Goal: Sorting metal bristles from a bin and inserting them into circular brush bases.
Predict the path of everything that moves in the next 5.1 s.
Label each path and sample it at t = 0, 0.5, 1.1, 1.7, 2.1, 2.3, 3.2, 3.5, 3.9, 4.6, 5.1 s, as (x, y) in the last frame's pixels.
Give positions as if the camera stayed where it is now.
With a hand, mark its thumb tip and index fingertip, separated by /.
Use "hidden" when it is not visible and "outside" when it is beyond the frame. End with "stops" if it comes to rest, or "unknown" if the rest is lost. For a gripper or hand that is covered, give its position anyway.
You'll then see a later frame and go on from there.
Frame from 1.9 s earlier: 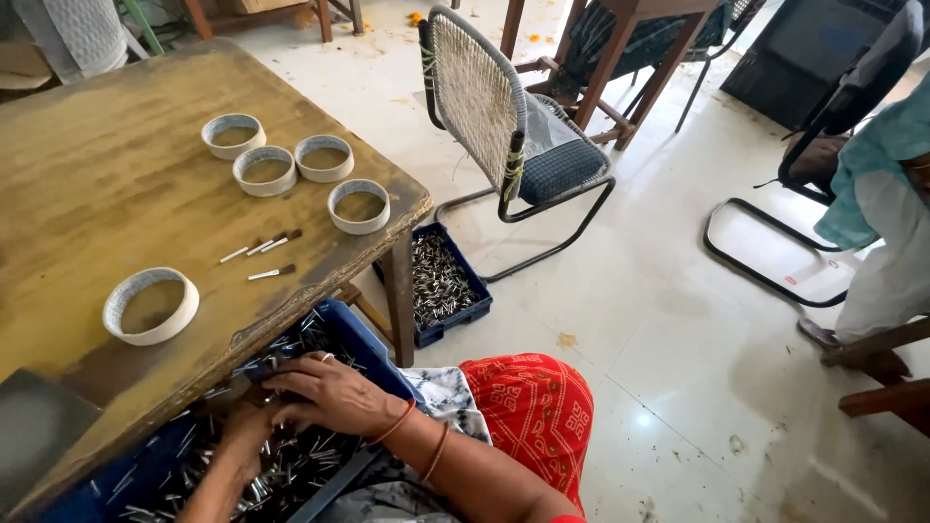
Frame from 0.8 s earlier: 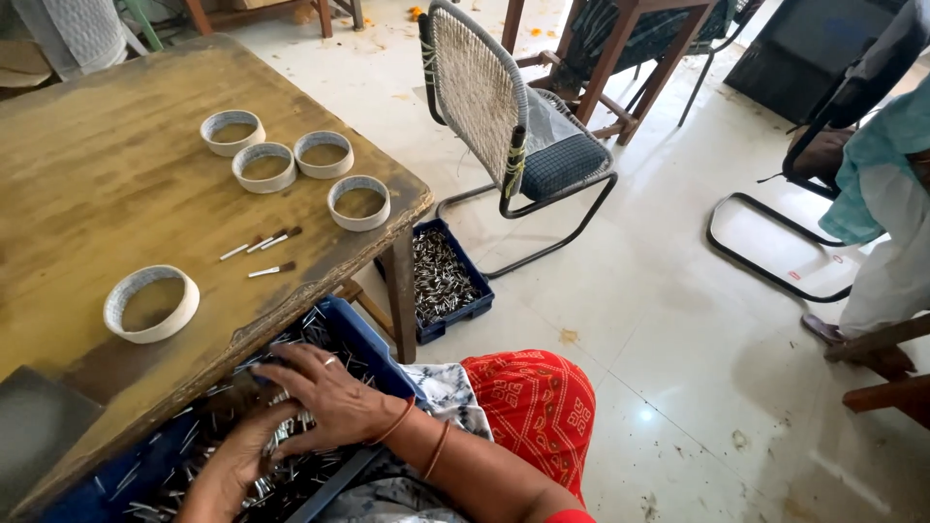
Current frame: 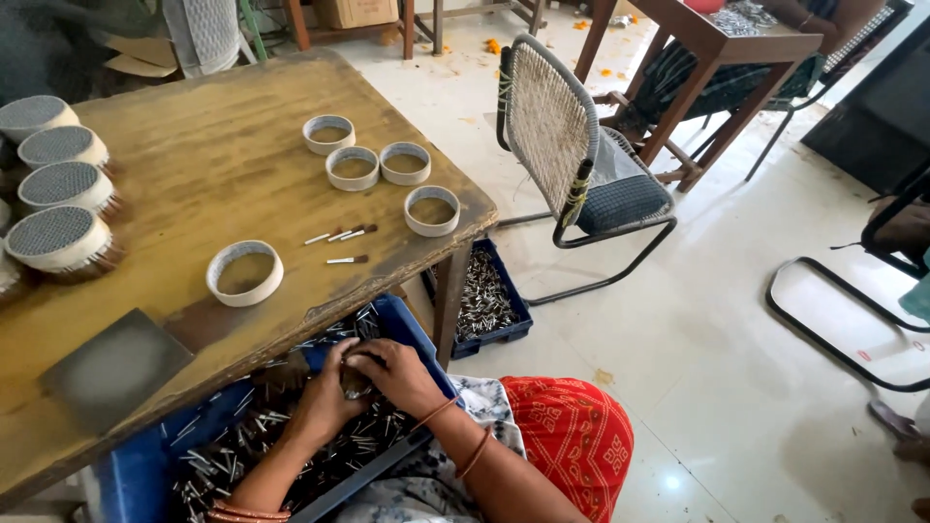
bundle of small brushes with metal ferrules: (356, 378) (359, 383) (359, 375) (337, 381) (350, 369) (355, 367) (327, 374) (317, 371) (318, 365) (318, 367) (326, 374)
left hand: (371, 399)/(351, 337) (374, 409)/(353, 332) (376, 396)/(359, 329) (360, 388)/(366, 364) (369, 383)/(356, 348) (369, 389)/(359, 346) (350, 370)/(350, 360) (341, 377)/(344, 358) (344, 374)/(338, 357) (339, 372)/(338, 361) (350, 387)/(350, 364)
right hand: (354, 363)/(355, 356) (359, 366)/(356, 356) (366, 353)/(363, 349) (329, 417)/(323, 346) (358, 360)/(357, 350) (364, 350)/(363, 347) (359, 370)/(343, 364) (343, 379)/(335, 359) (341, 388)/(339, 357) (349, 382)/(347, 370) (349, 380)/(343, 360)

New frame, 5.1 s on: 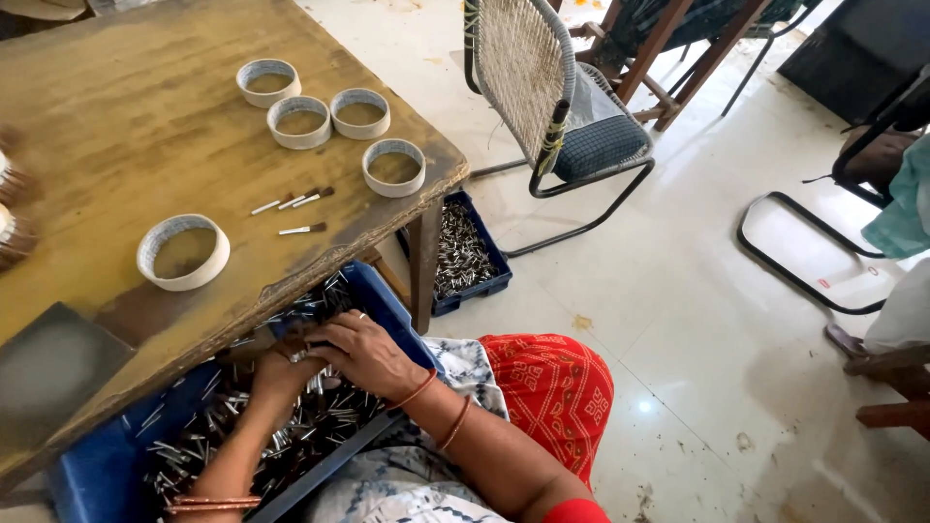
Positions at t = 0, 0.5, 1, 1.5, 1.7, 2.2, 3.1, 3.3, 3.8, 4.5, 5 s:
bundle of small brushes with metal ferrules: (295, 350) (280, 348) (300, 373) (326, 358) (329, 361) (331, 363) (308, 342) (297, 344) (292, 347) (300, 361) (296, 330)
left hand: (324, 360)/(323, 336) (299, 334)/(300, 323) (325, 379)/(334, 363) (343, 378)/(316, 310) (345, 381)/(306, 300) (346, 375)/(307, 300) (338, 351)/(330, 325) (336, 346)/(324, 325) (311, 316)/(322, 318) (332, 346)/(336, 335) (339, 339)/(326, 320)
right hand: (318, 356)/(309, 336) (312, 361)/(311, 341) (308, 400)/(284, 353) (318, 350)/(318, 335) (320, 353)/(324, 339) (320, 345)/(324, 340) (321, 337)/(315, 321) (311, 349)/(302, 334) (298, 375)/(269, 375) (294, 398)/(270, 340) (308, 349)/(306, 333)

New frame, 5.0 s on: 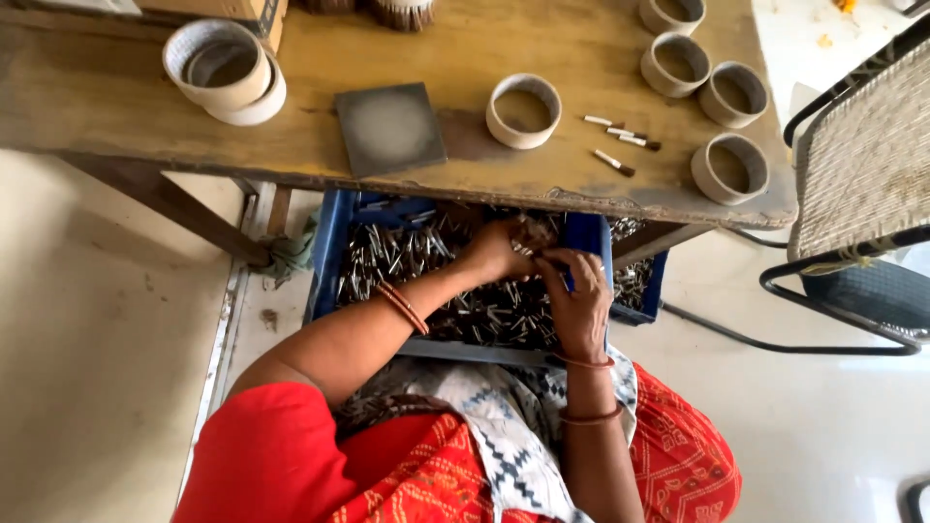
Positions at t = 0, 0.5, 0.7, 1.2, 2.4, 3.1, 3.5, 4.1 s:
bundle of small brushes with metal ferrules: (529, 240) (516, 245) (516, 246) (520, 249) (530, 260) (533, 263) (552, 268) (557, 277)
left hand: (541, 271)/(541, 247) (532, 235)/(538, 239) (533, 238)/(538, 242) (539, 256)/(548, 248) (544, 274)/(554, 265) (528, 287)/(531, 265) (552, 296)/(561, 217) (551, 295)/(569, 234)
right hand: (542, 266)/(553, 254) (539, 273)/(531, 258) (520, 289)/(509, 270) (513, 285)/(536, 245) (529, 281)/(562, 232) (539, 284)/(553, 243) (555, 262)/(556, 253) (559, 261)/(559, 255)

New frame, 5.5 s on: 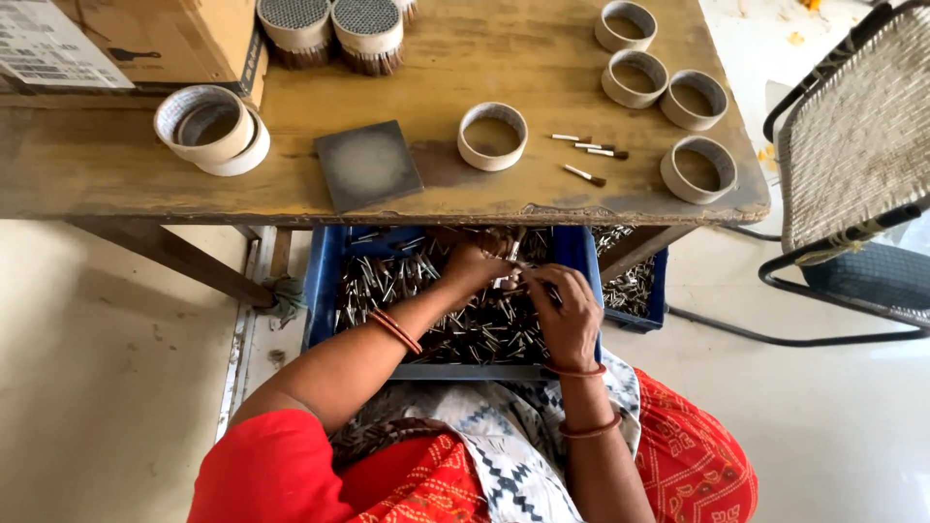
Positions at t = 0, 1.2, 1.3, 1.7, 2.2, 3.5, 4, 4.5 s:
bundle of small brushes with metal ferrules: (503, 256) (533, 290) (532, 293) (540, 289) (511, 282) (553, 301) (535, 159) (489, 150)
left hand: (519, 265)/(514, 252) (536, 307)/(544, 249) (534, 306)/(548, 248) (537, 306)/(547, 237) (527, 289)/(536, 269) (528, 276)/(531, 214) (493, 175)/(453, 66) (491, 165)/(446, 43)
right hand: (530, 279)/(536, 270) (540, 272)/(540, 266) (541, 269)/(541, 268) (549, 266)/(545, 269) (491, 304)/(521, 246) (554, 266)/(549, 282) (525, 100)/(529, 106) (452, 133)/(457, 54)

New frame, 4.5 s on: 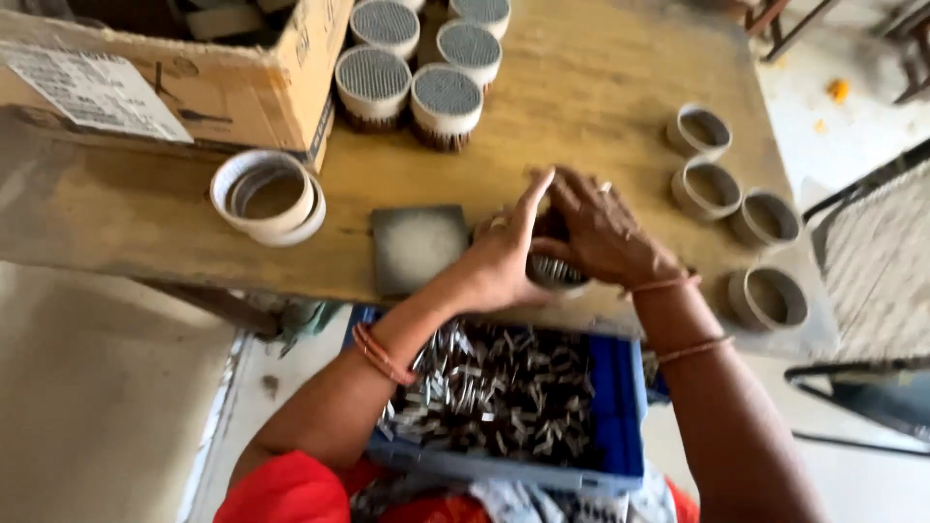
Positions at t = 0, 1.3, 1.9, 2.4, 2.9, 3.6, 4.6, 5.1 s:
bundle of small brushes with metal ferrules: hidden hidden (542, 362) (523, 353) (535, 374) (539, 363) (544, 373) (547, 368)
left hand: (571, 294)/(546, 165) (531, 370)/(543, 314) (536, 389)/(539, 362) (545, 338)/(551, 349) (552, 377)/(548, 367) (553, 378)/(560, 358) unknown
right hand: (530, 246)/(548, 167) (638, 391)/(621, 376) (557, 402)/(575, 348) (546, 389)/(550, 372) (574, 379)/(576, 363) (577, 371)/(577, 358) (541, 398)/(544, 380) (553, 387)/(549, 369)

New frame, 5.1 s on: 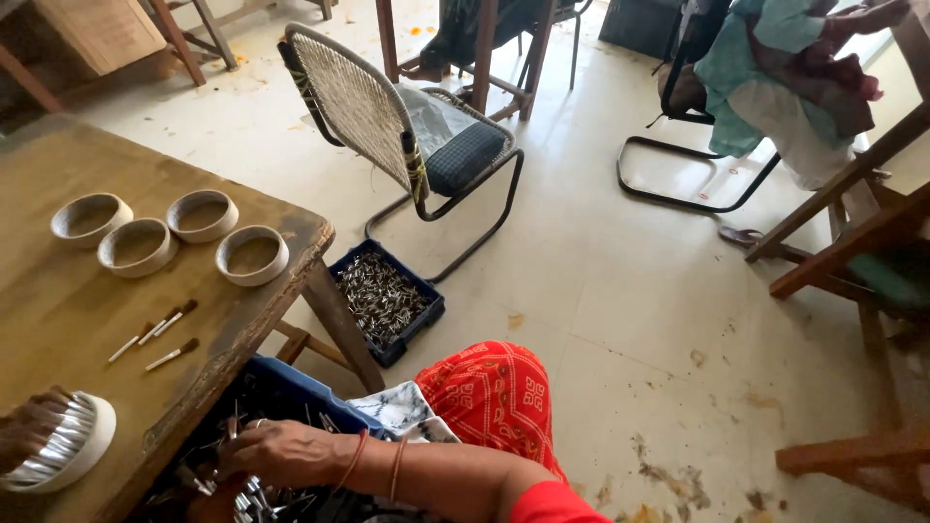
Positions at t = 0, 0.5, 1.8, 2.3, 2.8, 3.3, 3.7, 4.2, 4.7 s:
bundle of small brushes with metal ferrules: (221, 474) (227, 482) (202, 496) (232, 464) (244, 482) (231, 482) (234, 511) (237, 504) (224, 501)
right hand: (250, 471)/(222, 472) (234, 482)/(215, 454) (236, 522)/(197, 510) (236, 495)/(215, 485) (248, 480)/(220, 462) (254, 450)/(219, 437) outside/(186, 469) (227, 498)/(200, 487) (243, 467)/(217, 460)

